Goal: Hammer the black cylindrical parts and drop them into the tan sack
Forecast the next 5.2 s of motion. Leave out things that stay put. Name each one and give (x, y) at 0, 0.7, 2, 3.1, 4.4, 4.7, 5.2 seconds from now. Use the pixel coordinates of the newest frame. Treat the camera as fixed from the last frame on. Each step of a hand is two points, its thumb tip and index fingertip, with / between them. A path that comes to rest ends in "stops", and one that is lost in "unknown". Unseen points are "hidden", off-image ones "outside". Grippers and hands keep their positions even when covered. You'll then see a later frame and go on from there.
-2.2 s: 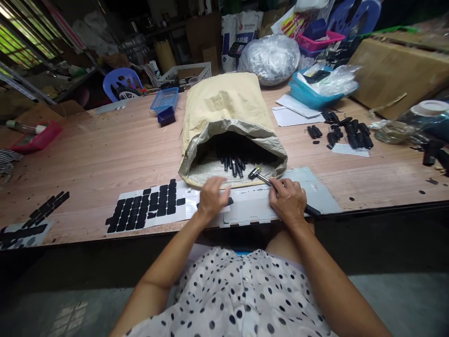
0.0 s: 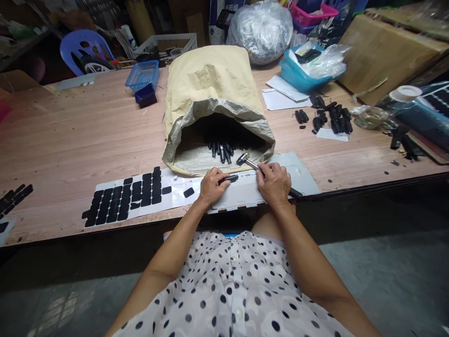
small metal hammer with black grip: (256, 168) (259, 167) (254, 182) (262, 167) stops
black cylindrical part: hidden hidden hidden hidden (220, 156) (228, 181) (231, 181)
left hand: (227, 181)/(230, 177) (230, 181)/(230, 178) (229, 184)/(231, 180) (228, 184)/(232, 179) (220, 161)/(218, 161) (226, 182)/(226, 181) (229, 184)/(230, 181)
right hand: (259, 171)/(257, 166) (261, 172)/(257, 170) (259, 187)/(249, 177) (265, 172)/(258, 165) stops

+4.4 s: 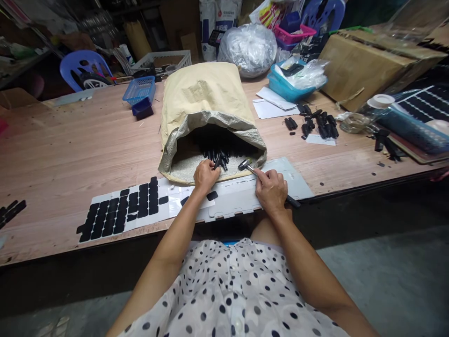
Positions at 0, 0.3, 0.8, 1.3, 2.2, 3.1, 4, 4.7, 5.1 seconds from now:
small metal hammer with black grip: (256, 173) (257, 173) (258, 173) (243, 196) (258, 170) (257, 172) stops
black cylindrical part: (216, 164) (225, 189) (228, 188) (225, 189) (228, 188) (229, 188) hidden hidden hidden
black cylindrical part: hidden hidden hidden hidden hidden hidden hidden (208, 156) (219, 179)
left hand: (217, 169)/(214, 169) (223, 190)/(223, 188) (226, 191)/(227, 188) (226, 191)/(227, 189) (225, 192)/(227, 187) (223, 186)/(226, 189) (234, 228)/(233, 233) (210, 158)/(210, 155) (217, 183)/(218, 180)
right hand: (258, 179)/(253, 170) (260, 178)/(254, 171) (261, 176)/(256, 170) (245, 198)/(237, 190) (260, 175)/(254, 167) (258, 175)/(253, 169) stops

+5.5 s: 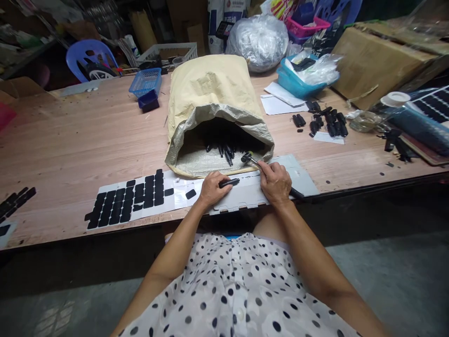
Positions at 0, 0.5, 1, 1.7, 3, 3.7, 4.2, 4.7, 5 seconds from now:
small metal hammer with black grip: (259, 166) (248, 188) (250, 190) (259, 166) (258, 167) (259, 167) (249, 184) (249, 186) (253, 182)
black cylindrical part: hidden hidden hidden hidden (228, 161) (227, 182) stops
left hand: (228, 185)/(230, 182) (230, 185)/(232, 184) (229, 186)/(231, 183) (223, 176)/(224, 186) (234, 162)/(230, 166) (225, 187)/(225, 182) (230, 185)/(229, 181) stops
right hand: (261, 169)/(256, 163) (250, 191)/(240, 182) (254, 192)/(245, 183) (261, 171)/(257, 164) (260, 169)/(256, 164) (258, 169)/(256, 162) (249, 184)/(243, 177) (249, 188)/(241, 179) (254, 184)/(247, 175)

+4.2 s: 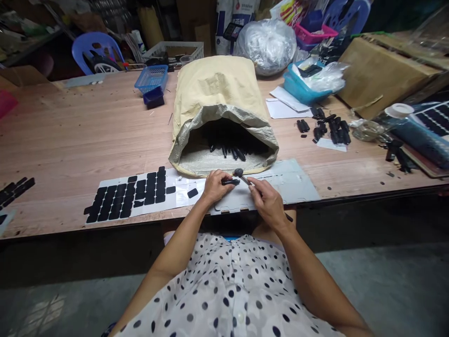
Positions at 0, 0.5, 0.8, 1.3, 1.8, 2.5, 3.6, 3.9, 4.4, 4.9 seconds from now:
small metal hammer with black grip: (251, 185) (250, 188) (255, 184) (261, 172) (261, 173) (259, 172) (259, 171) (258, 174) (247, 187) (250, 187)
black cylindrical part: (230, 182) (231, 181) (232, 181) (226, 176) (217, 179) hidden hidden hidden hidden hidden
left hand: (231, 185)/(231, 182) (232, 185)/(231, 183) (231, 185)/(231, 182) (221, 171)/(223, 182) (210, 169)/(216, 186) (240, 235)/(245, 234) (228, 185)/(227, 183) stops
right hand: (251, 185)/(245, 179) (251, 190)/(244, 180) (256, 185)/(249, 177) (262, 174)/(259, 169) (262, 173)/(259, 169) (260, 173)/(257, 170) (260, 173)/(257, 169) (260, 177)/(255, 169) (249, 190)/(240, 180) (253, 191)/(245, 181)

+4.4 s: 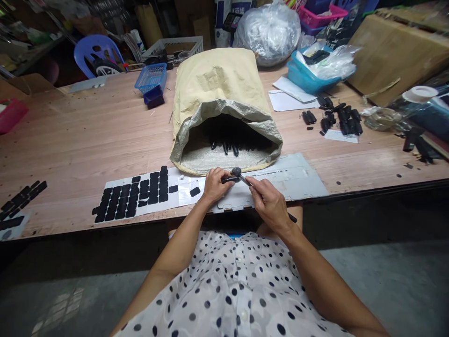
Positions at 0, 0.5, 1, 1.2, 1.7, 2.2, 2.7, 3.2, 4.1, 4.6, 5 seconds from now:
small metal hammer with black grip: (250, 184) (253, 184) (264, 165) (265, 165) (265, 165) (263, 166) (263, 166) (262, 166) (260, 177) (247, 186) (252, 186)
black cylindrical part: (230, 179) (231, 179) (230, 173) (226, 173) (224, 173) (242, 227) hidden hidden hidden hidden hidden
black cylindrical part: hidden hidden hidden hidden hidden hidden hidden (228, 160) (236, 178) stops
left hand: (231, 182)/(230, 180) (231, 182)/(231, 180) (226, 173)/(228, 180) (221, 170)/(225, 180) (219, 168)/(224, 181) (242, 226)/(239, 233) (246, 173)/(242, 180) (225, 165)/(224, 165) (232, 183)/(233, 179) stops
right hand: (252, 187)/(243, 178) (256, 188)/(248, 178) (267, 167)/(262, 162) (266, 169)/(261, 163) (266, 169)/(261, 162) (266, 168)/(260, 162) (264, 169)/(260, 162) (263, 168)/(259, 162) (261, 178)/(253, 170) (249, 188)/(239, 179) (256, 188)/(245, 177)

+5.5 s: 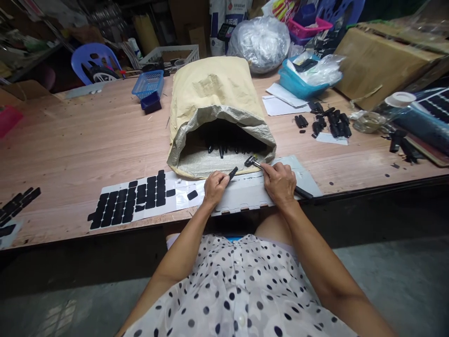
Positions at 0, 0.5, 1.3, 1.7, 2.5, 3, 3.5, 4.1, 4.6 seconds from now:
small metal hammer with black grip: (263, 168) (262, 169) (260, 168) (261, 169) (261, 169) (259, 175) (249, 189) (258, 174) (261, 169)
left hand: (226, 177)/(229, 183) (220, 175)/(227, 185) (229, 226)/(231, 223) (242, 188)/(241, 189) (225, 188)/(226, 186) (229, 186)/(230, 182) (230, 185)/(233, 183) (229, 181)/(230, 182) (220, 173)/(221, 188)
right hand: (264, 170)/(259, 166) (264, 171)/(259, 166) (263, 171)/(258, 165) (262, 172)/(257, 166) (261, 171)/(258, 166) (260, 176)/(253, 169) (250, 191)/(240, 183) (259, 177)/(253, 169) (262, 171)/(257, 166)

